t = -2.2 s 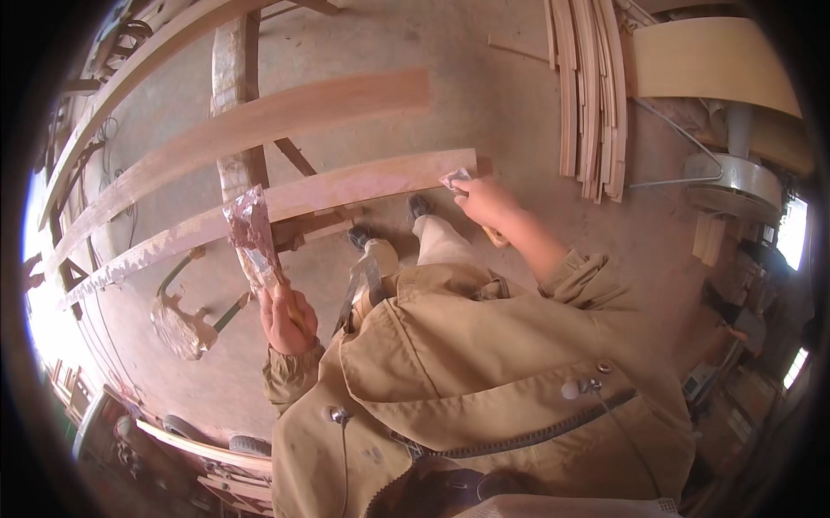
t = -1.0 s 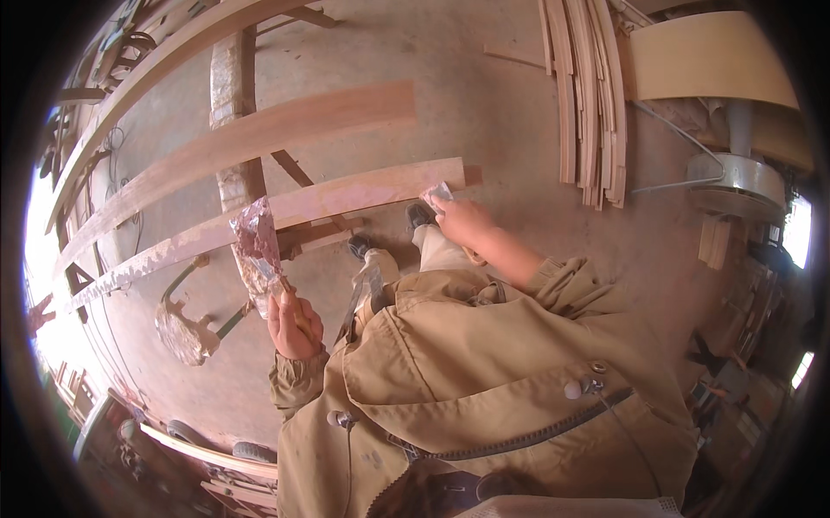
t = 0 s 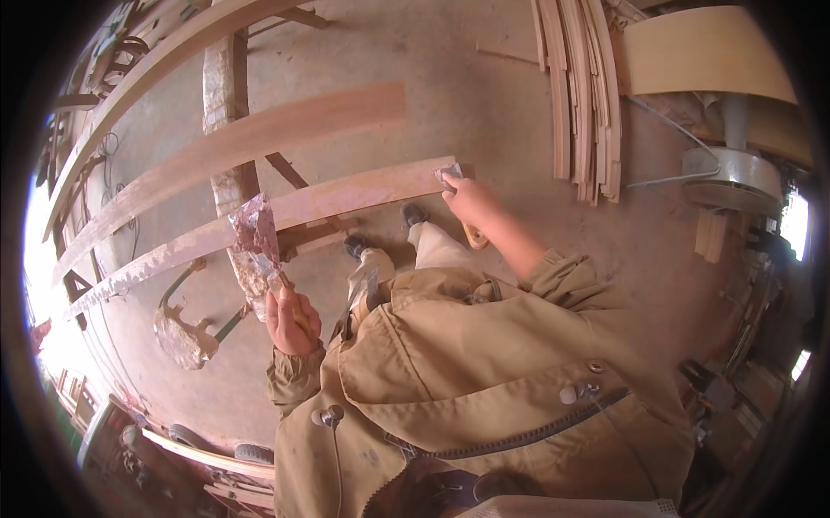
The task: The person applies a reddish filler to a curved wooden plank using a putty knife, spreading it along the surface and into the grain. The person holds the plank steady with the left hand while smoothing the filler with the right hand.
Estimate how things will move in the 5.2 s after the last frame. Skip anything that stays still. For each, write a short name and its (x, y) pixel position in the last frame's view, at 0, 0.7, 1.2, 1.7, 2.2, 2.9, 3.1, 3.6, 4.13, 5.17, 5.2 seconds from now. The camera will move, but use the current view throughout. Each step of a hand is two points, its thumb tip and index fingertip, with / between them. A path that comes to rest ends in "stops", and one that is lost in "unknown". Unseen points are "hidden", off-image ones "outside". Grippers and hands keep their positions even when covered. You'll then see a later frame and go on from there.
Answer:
wide putty knife loaded with reddish filler: (259, 247) (255, 256) (259, 246) (258, 246) (255, 252) (248, 255) (244, 261) (223, 277) (206, 301) (234, 289) (235, 287)
narrow putty knife with wooden handle: (450, 177) (457, 182) (444, 198) (468, 188) (466, 189) (444, 178) (431, 185) (371, 212) (286, 244) (252, 274) (253, 274)
long grooved wooden plank with tenon end: (285, 207) (285, 207) (285, 207) (285, 207) (285, 207) (285, 207) (285, 207) (285, 207) (285, 207) (285, 207) (287, 225)
left hand: (279, 290)/(287, 282) (279, 299)/(285, 291) (281, 295)/(288, 287) (281, 295)/(287, 290) (278, 297)/(283, 287) (270, 302)/(274, 289) (266, 302)/(273, 295) (244, 314)/(251, 309) (236, 328)/(239, 325) (287, 301)/(269, 291) (287, 303)/(269, 292)
right hand: (447, 193)/(446, 176) (454, 196)/(451, 177) (441, 210)/(439, 191) (466, 203)/(463, 186) (465, 209)/(466, 186) (438, 186)/(446, 171) (424, 196)/(436, 178) (359, 215)/(367, 204) (288, 254)/(294, 253) (467, 163)/(464, 160) (489, 155)/(486, 154)

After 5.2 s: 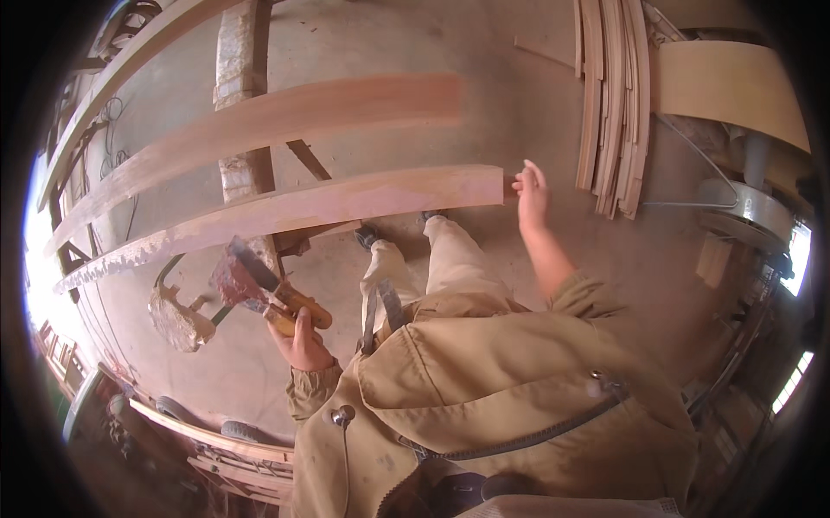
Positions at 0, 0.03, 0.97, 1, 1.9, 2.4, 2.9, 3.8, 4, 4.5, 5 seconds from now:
wide putty knife loaded with reddish filler: (243, 289) (244, 288) (263, 328) (263, 329) (249, 354) (241, 334) (262, 274) (227, 210) (227, 181) stops
narrow putty knife with wooden handle: (265, 273) (265, 274) (279, 308) (278, 309) (255, 334) (251, 309) (290, 252) (497, 229) (512, 201) (509, 185) (507, 188)
long grooved wooden plank with tenon end: (296, 208) (301, 204) (249, 245) (244, 248) (233, 237) (254, 209) (328, 211) stops
left hand: (303, 307)/(282, 293) (304, 309)/(282, 294) (321, 338)/(305, 335) (321, 338)/(305, 334) (296, 352)/(283, 350) (296, 336)/(281, 334) (330, 307)/(310, 297) (271, 220)/(265, 220) (270, 194)/(257, 198) (272, 196)/(246, 212) (272, 197)/(249, 210)
right hand: (511, 173)/(505, 167) (531, 167)/(526, 164) (506, 201)/(499, 209) (506, 199)/(504, 205) (437, 235)/(414, 190) (430, 202)/(414, 177) (347, 262)/(334, 221) (502, 239)/(494, 227) (513, 218)/(518, 194) (523, 199)/(512, 178) (523, 201)/(513, 183)

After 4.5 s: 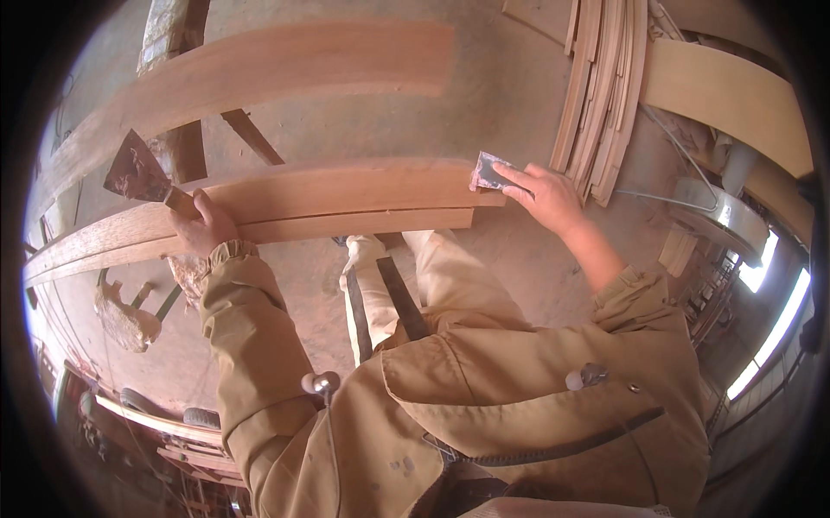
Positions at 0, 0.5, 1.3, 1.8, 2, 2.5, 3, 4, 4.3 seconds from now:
wide putty knife loaded with reddish filler: (143, 176) (147, 173) (147, 170) (151, 164) (150, 165) (156, 165) (161, 159) stops
narrow putty knife with wooden handle: (494, 174) (493, 179) (480, 164) (390, 186) (392, 185) (400, 188) (413, 173) (371, 168) (371, 170)
left hand: (198, 186)/(173, 206) (200, 186)/(176, 202) (203, 183)/(182, 198) (204, 180)/(188, 189) (204, 179)/(190, 189) (208, 177)/(194, 188) stops
right hand: (509, 192)/(498, 166) (511, 198)/(501, 173) (501, 189)/(491, 159) (430, 199)/(399, 185) (429, 206)/(400, 184) (421, 215)/(406, 184) (430, 199)/(417, 174) (399, 186)/(373, 169) (395, 197)/(374, 173)

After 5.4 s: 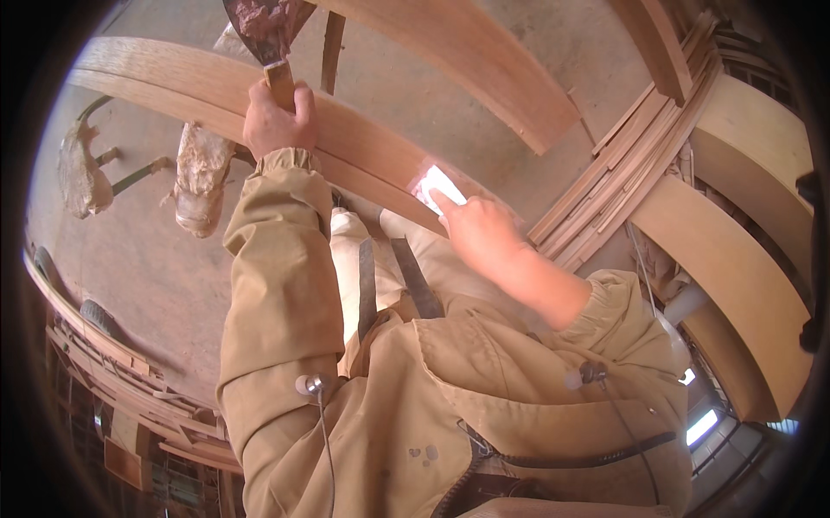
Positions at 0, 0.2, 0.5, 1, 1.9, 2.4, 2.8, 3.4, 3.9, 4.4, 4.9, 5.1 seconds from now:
wide putty knife loaded with reddish filler: (268, 30) (266, 31) (268, 32) (267, 36) (276, 33) (281, 32) (280, 28) (286, 24) (194, 59) (228, 36) stops
narrow putty knife with wooden handle: (438, 190) (439, 174) (429, 158) (425, 156) (387, 126) (408, 143) (397, 159) (401, 148) (378, 119) (382, 123) (360, 122) (344, 114)
left hand: (300, 83)/(274, 82) (300, 83)/(274, 83) (301, 81)/(274, 81) (302, 83)/(276, 83) (308, 82)/(284, 81) (310, 86)/(287, 81) (311, 83)/(287, 80) (314, 82)/(290, 76) (251, 92)/(230, 96) (265, 82)/(243, 82) stops
right hand: (444, 222)/(435, 195) (445, 207)/(438, 178) (442, 190)/(434, 163) (436, 186)/(424, 157) (403, 157)/(390, 132) (416, 171)/(404, 144) (403, 183)/(393, 155) (412, 176)/(402, 152) (386, 150)/(377, 119) (390, 150)/(386, 128) (372, 156)/(363, 126) (356, 146)/(348, 117)

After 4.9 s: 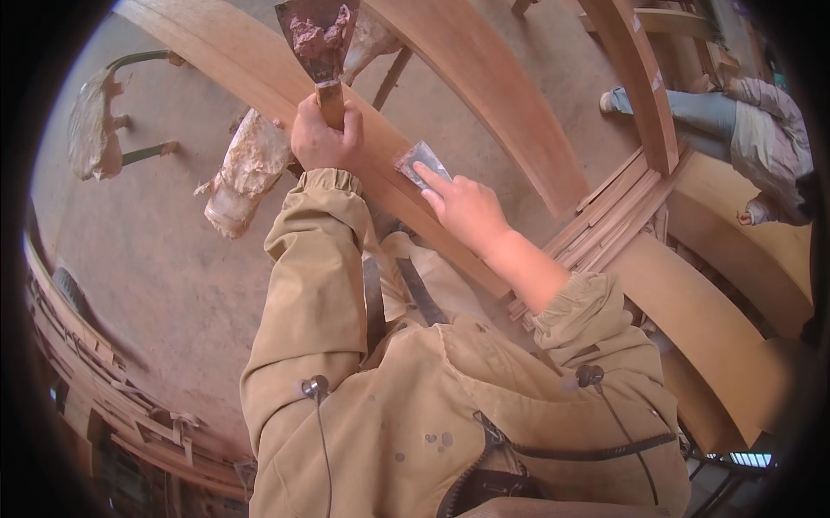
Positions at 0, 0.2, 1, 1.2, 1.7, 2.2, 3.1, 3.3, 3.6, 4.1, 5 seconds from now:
wide putty knife loaded with reddish filler: (320, 44) (320, 45) (321, 44) (323, 45) (324, 45) (322, 43) (316, 42) (315, 41) (313, 43) (342, 49) (345, 55)
narrow putty knife with wooden handle: (423, 166) (416, 156) (418, 158) (430, 152) (432, 146) (429, 143) (434, 153) (429, 151) (447, 159) (456, 175) (496, 173)
right hand: (429, 198)/(423, 170) (423, 188)/(417, 160) (430, 181)/(411, 162) (445, 170)/(428, 155) (447, 166)/(432, 148) (439, 169)/(428, 144) (448, 178)/(438, 157) (446, 166)/(434, 146) (462, 171)/(452, 152) (471, 198)/(464, 167) (487, 199)/(504, 158)

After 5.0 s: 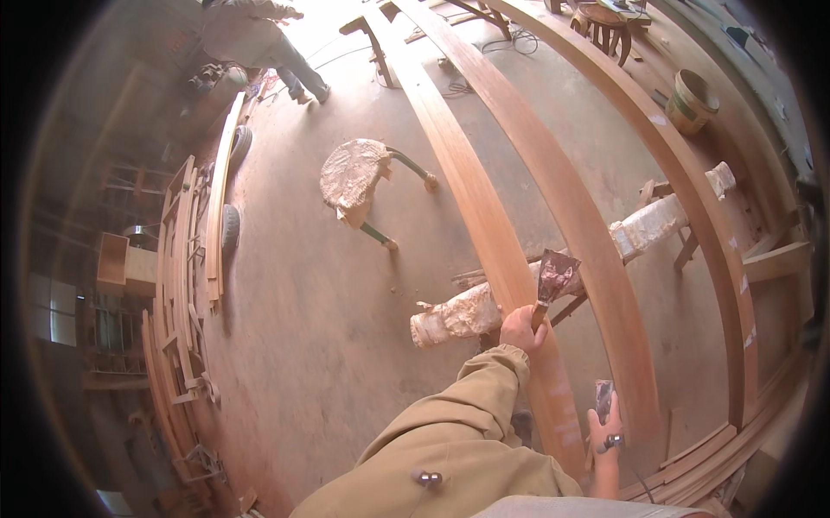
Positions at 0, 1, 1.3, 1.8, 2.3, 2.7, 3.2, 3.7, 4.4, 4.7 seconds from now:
wide putty knife loaded with reddish filler: (554, 281) (545, 265) (532, 245) (497, 168) (499, 171) (498, 170) (494, 171) (493, 176) stops
narrow putty knife with wooden handle: (604, 399) (573, 376) (571, 368) (557, 370) (552, 374) (549, 376) (543, 322) (543, 338) (544, 339) (553, 322)
left hand: (543, 322)/(536, 307) (544, 315)/(534, 302) (532, 296)/(525, 288) (503, 214)/(488, 209) (501, 216)/(488, 210) stops
right hand: (590, 414)/(614, 391) (566, 397)/(571, 379) (564, 390)/(568, 374) (545, 394)/(554, 372) (539, 389)/(550, 375) (539, 390)/(549, 373) (548, 352)/(540, 324) (530, 357)/(537, 334) (535, 352)/(542, 335) (546, 341)/(552, 320)

